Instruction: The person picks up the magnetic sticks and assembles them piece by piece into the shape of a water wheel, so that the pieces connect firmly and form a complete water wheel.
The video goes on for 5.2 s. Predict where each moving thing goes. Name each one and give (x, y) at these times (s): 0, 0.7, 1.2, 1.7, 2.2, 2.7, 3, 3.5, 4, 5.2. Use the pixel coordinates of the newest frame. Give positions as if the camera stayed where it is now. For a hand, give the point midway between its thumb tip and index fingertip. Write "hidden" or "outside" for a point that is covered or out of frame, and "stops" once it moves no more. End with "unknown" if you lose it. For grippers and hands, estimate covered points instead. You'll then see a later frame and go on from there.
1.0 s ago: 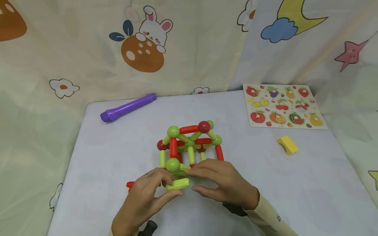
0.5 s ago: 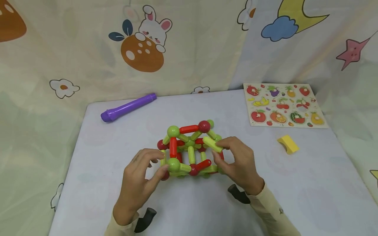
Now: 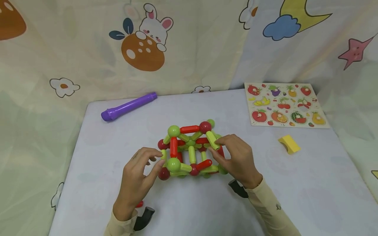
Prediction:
green magnetic ball: (211, 123) (211, 123) (215, 124) (222, 158) (214, 161) stops
red magnetic stick: (136, 184) (136, 184) (136, 184) (136, 184) (136, 184) (136, 184) (136, 184) (138, 182) (155, 169) (165, 171)
left hand: (164, 159) (163, 160) (164, 161) (164, 161) (164, 161) (157, 159) (141, 173) (141, 185) (157, 170) (166, 171)
right hand: (215, 148) (223, 118) (215, 127) (225, 160) (216, 165) (222, 159) (236, 145) (238, 140) (238, 139) (234, 141)

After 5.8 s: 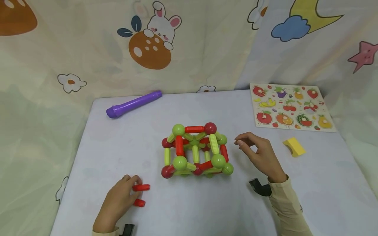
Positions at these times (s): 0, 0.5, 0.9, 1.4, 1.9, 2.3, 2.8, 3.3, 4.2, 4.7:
red magnetic stick: (141, 187) (174, 167) (202, 163) (200, 163) (200, 163) (199, 165) (199, 166) stops
red magnetic stick: (138, 203) (138, 203) (138, 203) (138, 203) (138, 203) (138, 203) (138, 203) (148, 183) (234, 171) (235, 161)
left hand: (143, 192) (175, 169) (202, 165) (185, 157) (185, 161) (187, 167) (146, 191) (149, 188) (219, 179) (204, 168)
right hand: (239, 142) (231, 152) (225, 157) (221, 162) (218, 165) (218, 165) (236, 149) (239, 148) (225, 175) (229, 167)

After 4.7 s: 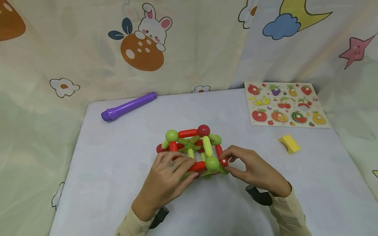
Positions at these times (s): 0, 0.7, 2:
right hand: (224, 167) (217, 171) (212, 166)

